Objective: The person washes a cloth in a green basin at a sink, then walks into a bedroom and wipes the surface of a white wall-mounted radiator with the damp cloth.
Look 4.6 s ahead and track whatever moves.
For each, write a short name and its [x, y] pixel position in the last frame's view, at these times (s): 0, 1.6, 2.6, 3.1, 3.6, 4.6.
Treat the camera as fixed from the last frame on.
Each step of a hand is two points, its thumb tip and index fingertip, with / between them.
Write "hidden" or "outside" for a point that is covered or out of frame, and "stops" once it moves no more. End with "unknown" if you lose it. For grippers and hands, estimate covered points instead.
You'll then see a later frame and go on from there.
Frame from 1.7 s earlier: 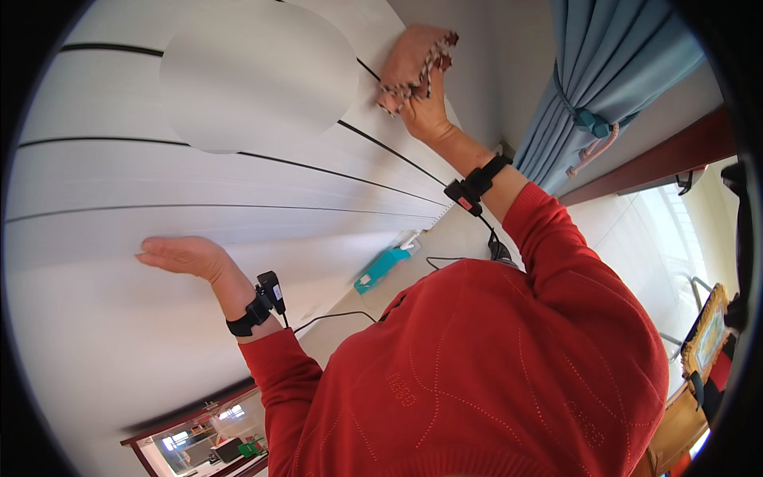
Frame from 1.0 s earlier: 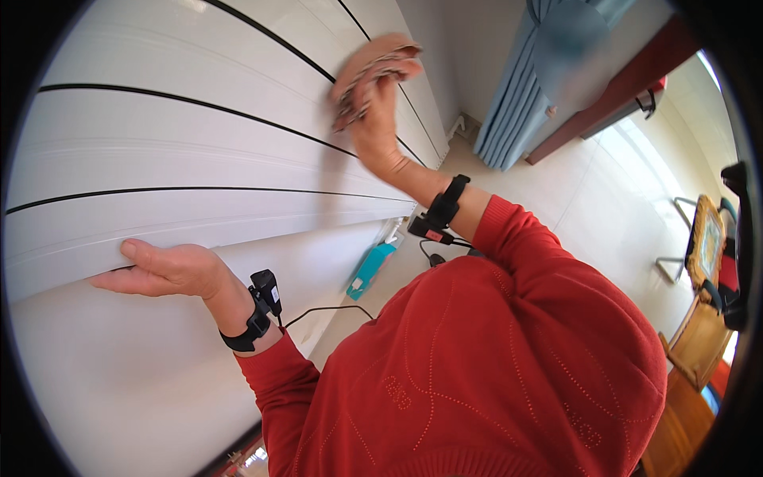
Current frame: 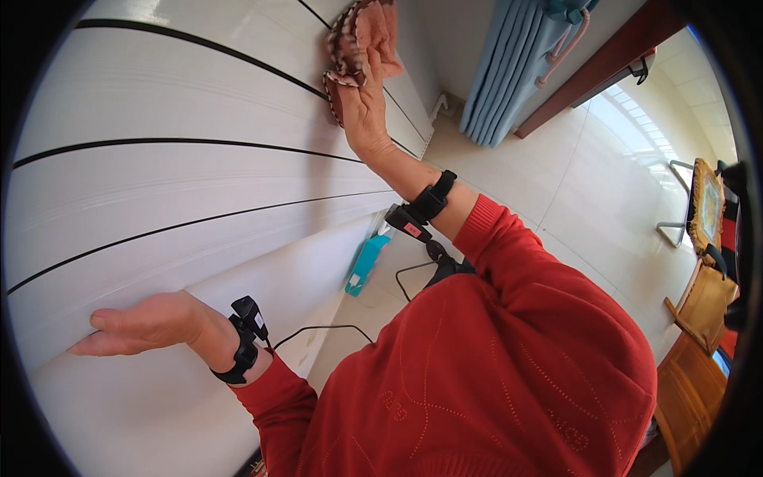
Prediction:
pink cloth with dark patterned trim: [361, 45] hidden [279, 216] [299, 192] [342, 185] [386, 179]
left hand: [88, 306]/[62, 333] [182, 282]/[139, 313] [447, 391]/[441, 386] [475, 373]/[469, 368] [514, 344]/[509, 339] [553, 306]/[551, 301]
right hand: [348, 87]/[354, 61] [117, 64]/[72, 90] [280, 198]/[281, 214] [307, 177]/[307, 193] [351, 179]/[351, 186] [394, 164]/[395, 177]

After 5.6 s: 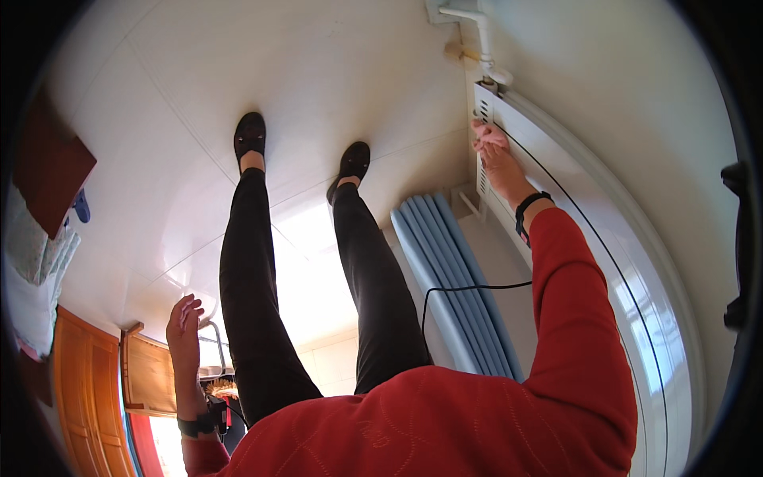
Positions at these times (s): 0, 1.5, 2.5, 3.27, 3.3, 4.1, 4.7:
pink cloth with dark patterned trim: [489, 135] [477, 153] [480, 212] [521, 177] [519, 185] [550, 251] [627, 327]
left hand: [192, 311]/[192, 296] [184, 313]/[183, 300] [176, 306]/[176, 291] [183, 305]/[178, 284] [184, 305]/[179, 285] [191, 318]/[185, 295] [152, 374]/[130, 330]
right hand: [487, 162]/[484, 146] [477, 177]/[474, 160] [494, 235]/[491, 227] [524, 202]/[514, 183] [522, 207]/[513, 189] [543, 252]/[540, 247] [610, 336]/[608, 329]

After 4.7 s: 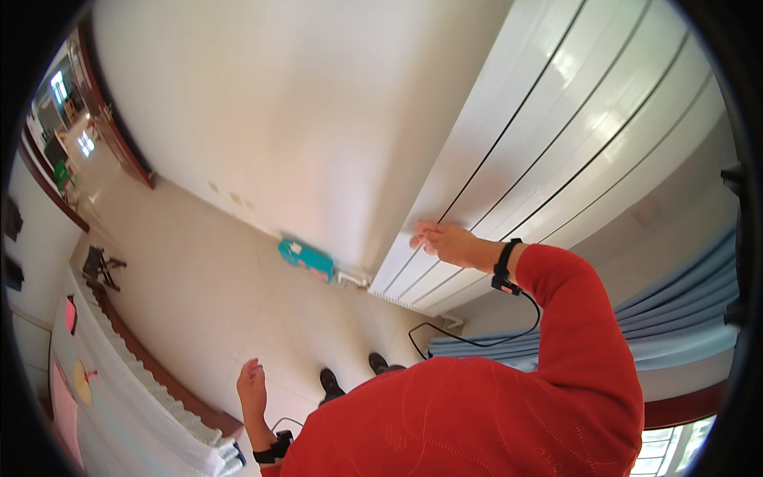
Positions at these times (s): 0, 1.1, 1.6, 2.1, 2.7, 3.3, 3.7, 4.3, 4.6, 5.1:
pink cloth with dark patterned trim: [426, 235] [526, 0] [528, 83] [561, 44] [556, 9] [454, 174] [519, 167] [509, 4] hidden [518, 141]
left hand: [259, 369]/[256, 359] [238, 298]/[238, 287] [249, 290]/[249, 279] [263, 294]/[263, 284] [254, 251]/[262, 242] [381, 212]/[391, 210] [477, 180]/[484, 170] outside unknown
right hand: [432, 248]/[425, 251] [541, 45]/[525, 28] [536, 117]/[523, 105] [562, 72]/[554, 60] [543, 38]/[540, 17] [477, 184]/[463, 159] [547, 181]/[535, 166] [577, 228]/[582, 212] [569, 261]/[570, 252] [543, 296]/[543, 290]

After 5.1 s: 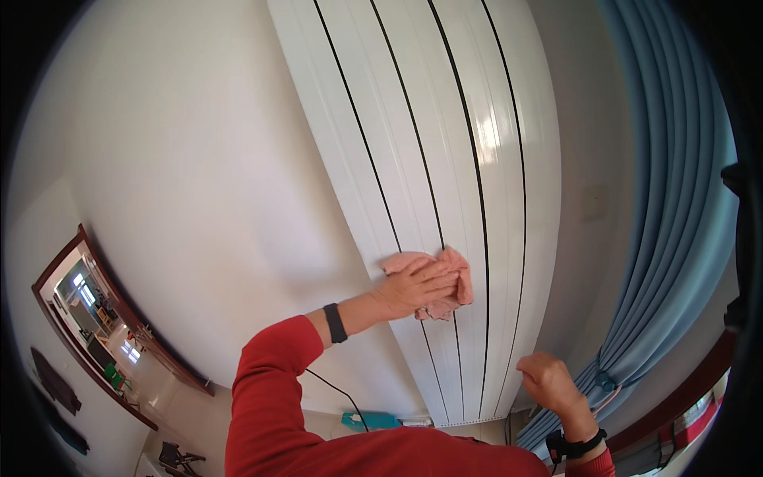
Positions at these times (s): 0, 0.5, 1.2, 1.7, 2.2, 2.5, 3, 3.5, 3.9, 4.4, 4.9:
pink cloth with dark patterned trim: [435, 283] [320, 50] [539, 166] [507, 88] [543, 268] [514, 109] [533, 296] [529, 323] [546, 275] [501, 357] [500, 367]
left hand: [430, 291]/[453, 286] [347, 59]/[322, 32] [540, 199]/[560, 179] [507, 101]/[514, 83] [551, 273]/[556, 265] [543, 128]/[560, 96] [539, 309]/[544, 305] [530, 333]/[540, 324] [543, 286]/[558, 273] [499, 369]/[509, 365] [493, 382]/[511, 376]
right hand: [528, 374]/[524, 370] [563, 391]/[559, 387] [560, 405]/[556, 403] [571, 412]/[563, 408] [577, 421]/[571, 417] [575, 424]/[569, 422] [580, 438]/[575, 433] [586, 447]/[582, 442] [587, 458]/[584, 454] [590, 473]/[587, 466] [597, 471]/[596, 463]

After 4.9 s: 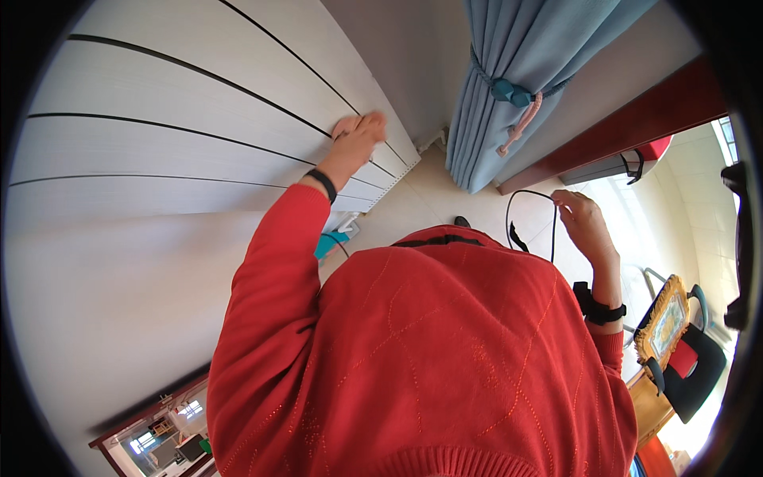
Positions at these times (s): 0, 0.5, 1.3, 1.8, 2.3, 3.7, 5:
pink cloth with dark patterned trim: [361, 128] [292, 215] [206, 186] [287, 191] hidden [313, 107] [348, 76]
left hand: [366, 147]/[381, 128] [303, 223]/[300, 205] [234, 184]/[210, 174] [262, 190]/[256, 182] unknown
right hand: [565, 206]/[558, 196] [579, 215]/[571, 206] [557, 188]/[548, 180] [563, 181]/[554, 174] [553, 178]/[544, 171] [534, 188]/[523, 183] [575, 237]/[568, 228]

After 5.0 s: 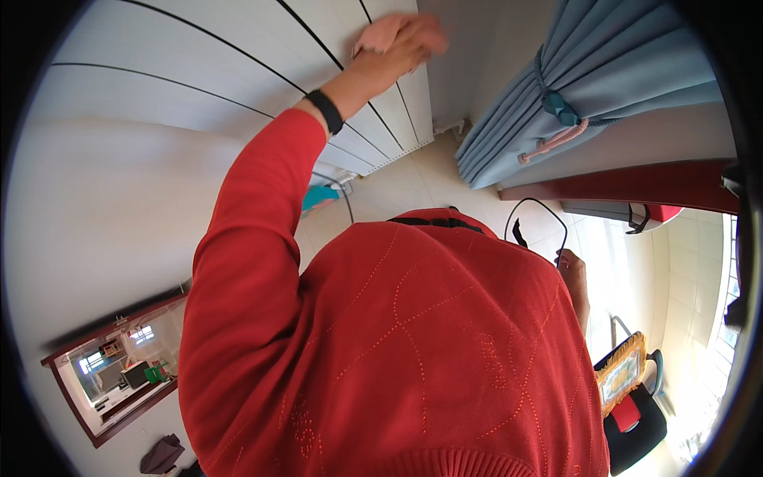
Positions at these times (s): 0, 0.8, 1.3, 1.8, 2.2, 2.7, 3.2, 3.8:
pink cloth with dark patterned trim: [401, 36] [247, 47] [158, 80] [222, 130] [116, 119] hidden hidden [305, 141]
right hand: [564, 263]/[559, 253] [554, 251]/[547, 244] [552, 237]/[546, 233] [553, 244]/[549, 237] [548, 235]/[544, 230] [554, 225]/[547, 217] [562, 238]/[556, 232] [569, 246]/[563, 240]

